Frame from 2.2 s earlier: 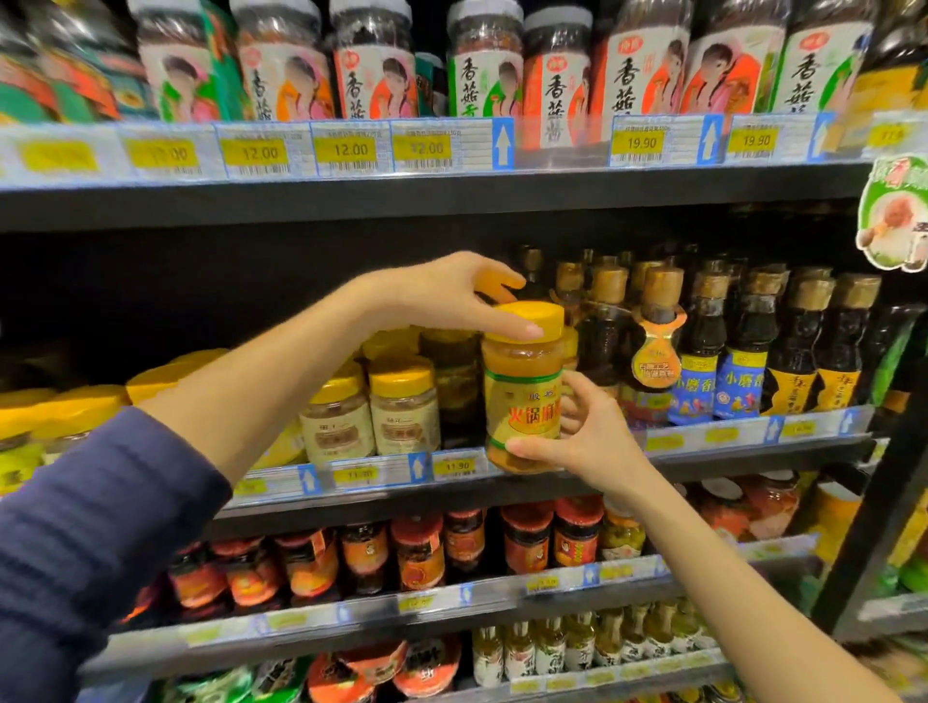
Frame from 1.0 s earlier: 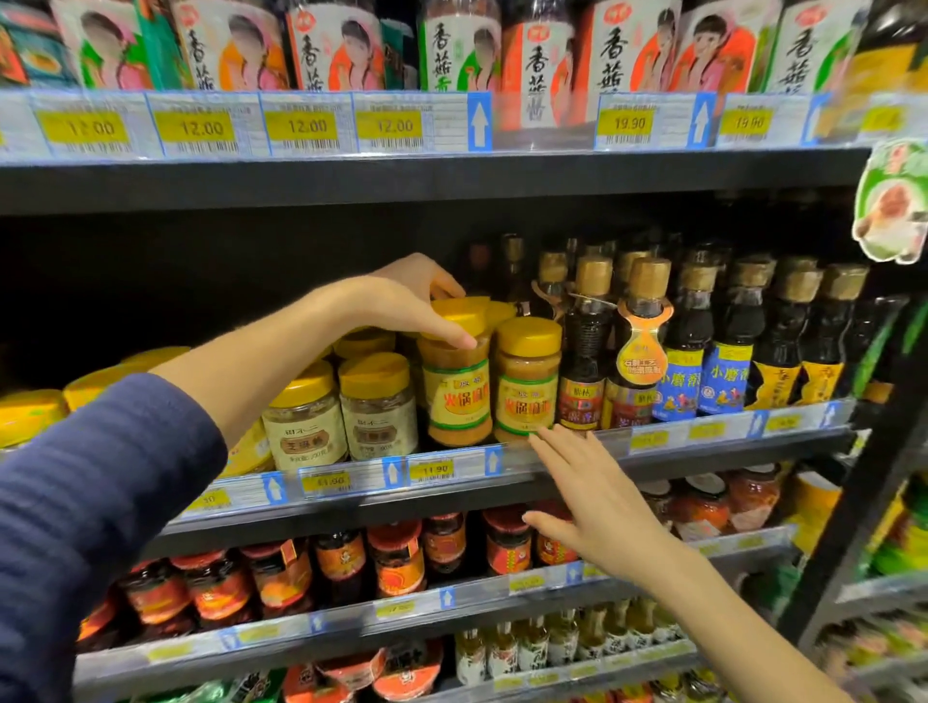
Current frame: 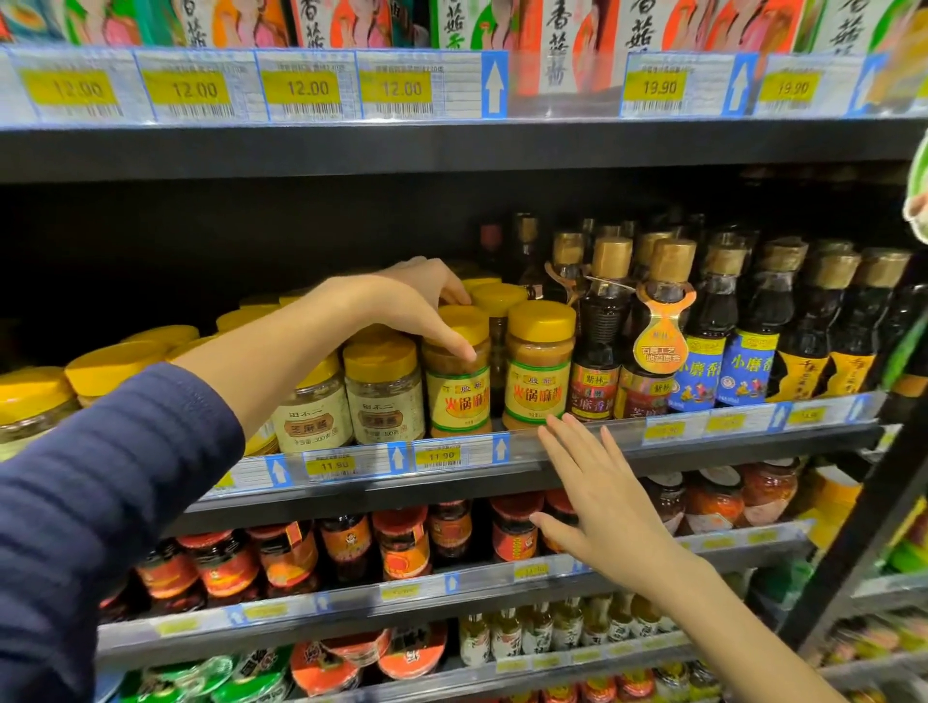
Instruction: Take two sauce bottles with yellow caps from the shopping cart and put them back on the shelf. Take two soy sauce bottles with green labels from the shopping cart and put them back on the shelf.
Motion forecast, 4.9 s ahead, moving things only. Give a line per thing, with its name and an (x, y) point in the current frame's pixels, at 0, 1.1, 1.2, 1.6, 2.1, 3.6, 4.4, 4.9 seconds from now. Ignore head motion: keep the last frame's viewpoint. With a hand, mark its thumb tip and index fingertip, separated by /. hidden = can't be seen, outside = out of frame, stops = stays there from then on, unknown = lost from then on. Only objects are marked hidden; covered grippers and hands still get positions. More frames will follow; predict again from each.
left hand: (481, 350)/(474, 291) outside unknown
right hand: (534, 518)/(549, 447) outside outside unknown

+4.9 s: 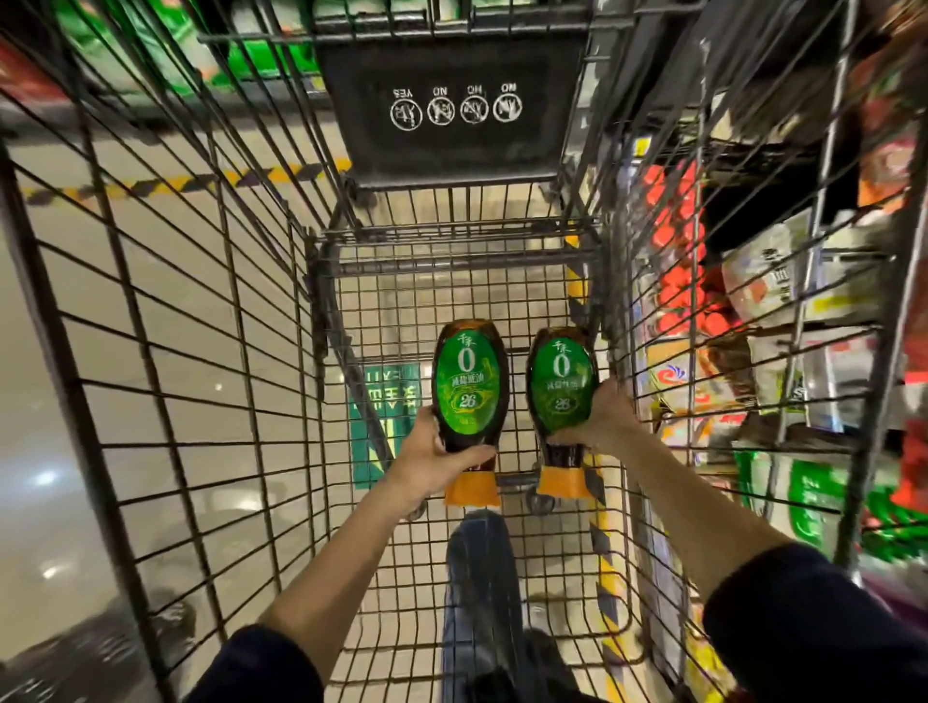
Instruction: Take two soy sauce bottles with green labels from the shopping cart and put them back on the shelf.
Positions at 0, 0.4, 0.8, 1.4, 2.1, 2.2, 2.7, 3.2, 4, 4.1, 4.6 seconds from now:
dark squeeze bottle with green label and orange cap: (470, 403) (464, 401) (460, 389) (445, 357) hidden hidden hidden hidden hidden hidden hidden
dark squeeze bottle with green label and orange cap: (563, 401) (561, 401) (550, 398) (538, 369) hidden hidden hidden hidden hidden hidden hidden
left hand: (494, 449)/(451, 404) (491, 445)/(445, 401) (483, 435)/(435, 394) (486, 415)/(415, 359) unknown
right hand: (547, 441)/(604, 383) (547, 440)/(581, 396) (535, 433)/(569, 391) (522, 404)/(556, 362) unknown

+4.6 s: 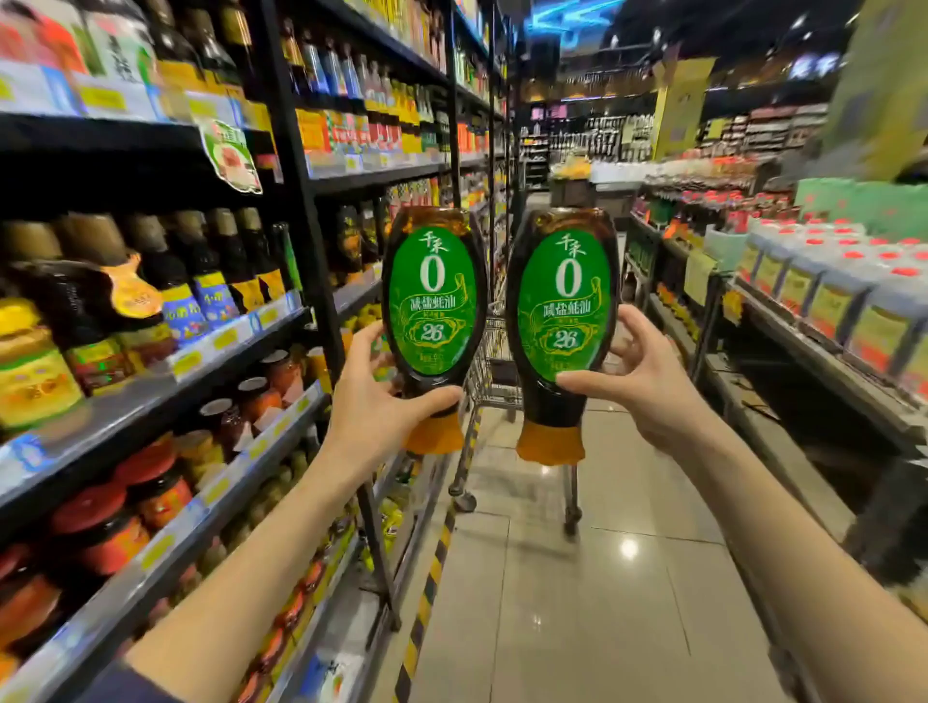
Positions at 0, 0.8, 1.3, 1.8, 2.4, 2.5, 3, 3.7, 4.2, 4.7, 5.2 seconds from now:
dark squeeze bottle with green label and orange cap: (434, 316) (470, 231) (386, 222) (329, 231) (310, 255) (310, 256) (300, 265) (297, 268) (297, 270) (301, 266) (303, 263)
dark squeeze bottle with green label and orange cap: (561, 320) (528, 226) (436, 213) (364, 223) (339, 241) (338, 240) (332, 241) (321, 252) (317, 261) stops
left hand: (455, 394)/(391, 319) (490, 261)/(450, 234) (410, 248)/(369, 225) (353, 256)/(313, 233) (336, 270)/(290, 263) (336, 267)/(292, 265) (329, 280)/(290, 280) (323, 287)/(290, 281) (323, 287)/(284, 283) (325, 284)/(289, 280) (328, 282)/(288, 274)
right hand: (554, 388)/(576, 319) (535, 251)/(535, 222) (447, 227)/(443, 209) (388, 237)/(375, 217) (365, 254)/(355, 232) (363, 254)/(355, 231) (356, 253)/(347, 230) (346, 260)/(333, 237) (342, 270)/(329, 249) stops

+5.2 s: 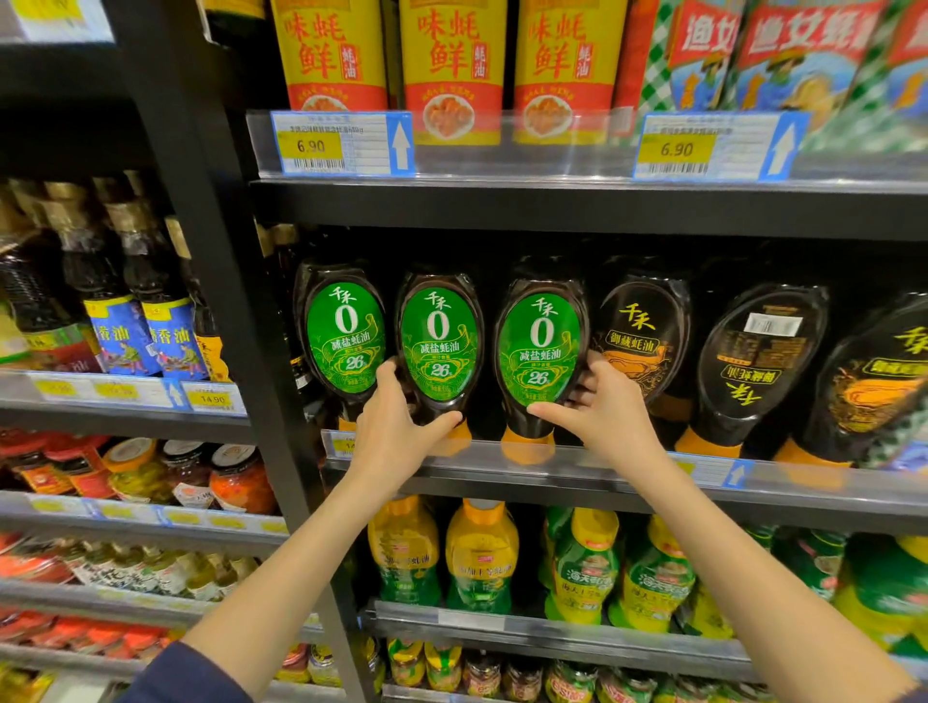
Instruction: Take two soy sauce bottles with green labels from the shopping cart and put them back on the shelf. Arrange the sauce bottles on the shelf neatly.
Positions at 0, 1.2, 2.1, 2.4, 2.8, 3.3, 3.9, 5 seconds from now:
dark squeeze bottle with green label and orange cap: (439, 351) (441, 353) (441, 353) (443, 349) (442, 349) (444, 350) (408, 368) hidden
left hand: (461, 411)/(398, 354) (547, 405)/(482, 363) (452, 412)/(403, 383) (463, 403)/(403, 392) (462, 403)/(410, 396) (459, 407)/(406, 385) (332, 544)/(339, 449) outside
right hand: (531, 407)/(558, 355) (565, 301)/(534, 261) (472, 294)/(454, 244) (444, 289)/(434, 258) (442, 290)/(436, 258) (448, 291)/(436, 258) (469, 414)/(463, 318) outside

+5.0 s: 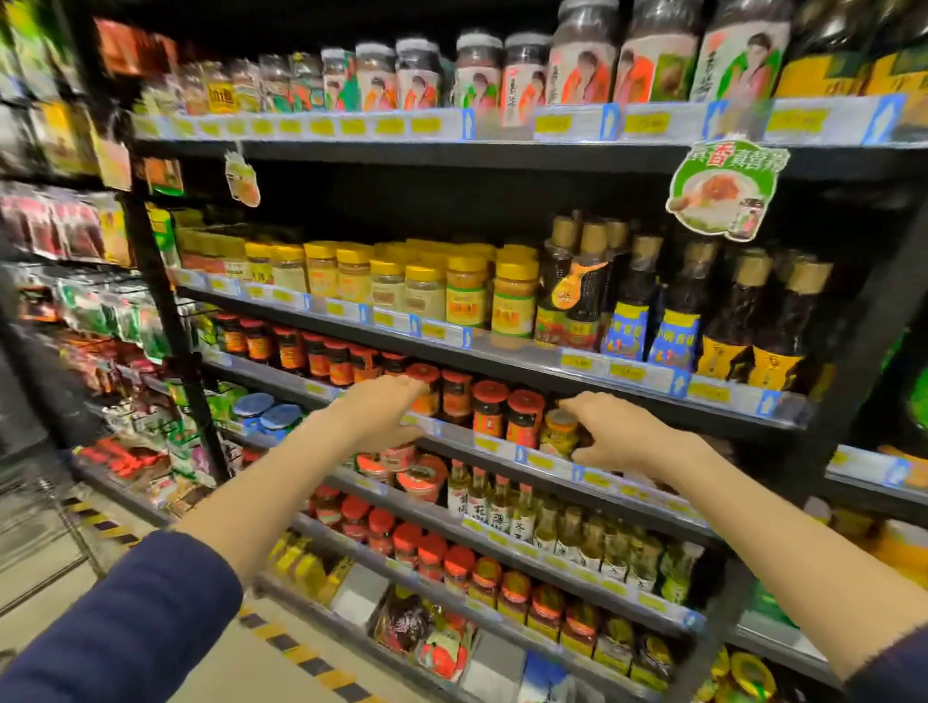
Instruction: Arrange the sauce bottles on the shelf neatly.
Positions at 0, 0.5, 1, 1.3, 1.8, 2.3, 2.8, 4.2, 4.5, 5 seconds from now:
yellow-capped jar with green and yellow label: (465, 291) (465, 291) (465, 291) (463, 291) (460, 291) (456, 286) (454, 285) (397, 264) stops
yellow-capped jar with green and yellow label: (515, 300) (515, 300) (503, 299) (506, 299) (496, 296) (489, 291) (486, 289) (389, 257) stops
left hand: (423, 424)/(426, 382) (385, 324)/(398, 290) (456, 268)/(469, 239) (472, 268)/(488, 241) (475, 269)/(490, 247) (472, 270)/(489, 247) (467, 271)/(482, 248) (387, 276)/(406, 256) (387, 275)/(407, 256) (343, 247)/(362, 225)
right hand: (565, 443)/(553, 392) (477, 342)/(487, 309) (499, 274)/(512, 249) (498, 276)/(522, 256) (485, 274)/(516, 257) (488, 276)/(506, 243) (491, 278)/(517, 254) (399, 276)/(440, 262) (405, 278)/(437, 263) (372, 244)/(401, 237)

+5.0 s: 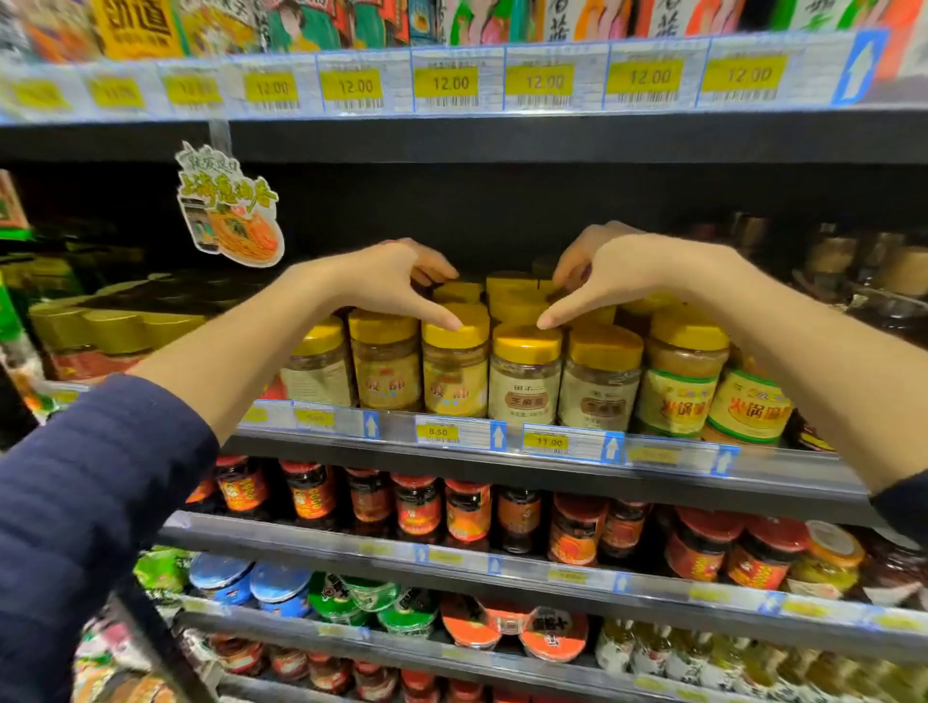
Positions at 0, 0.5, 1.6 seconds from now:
left hand: (458, 321)/(457, 271) (400, 340)/(387, 294) (399, 345)/(390, 307)
right hand: (534, 315)/(551, 289) (432, 342)/(460, 283) (447, 345)/(453, 294)

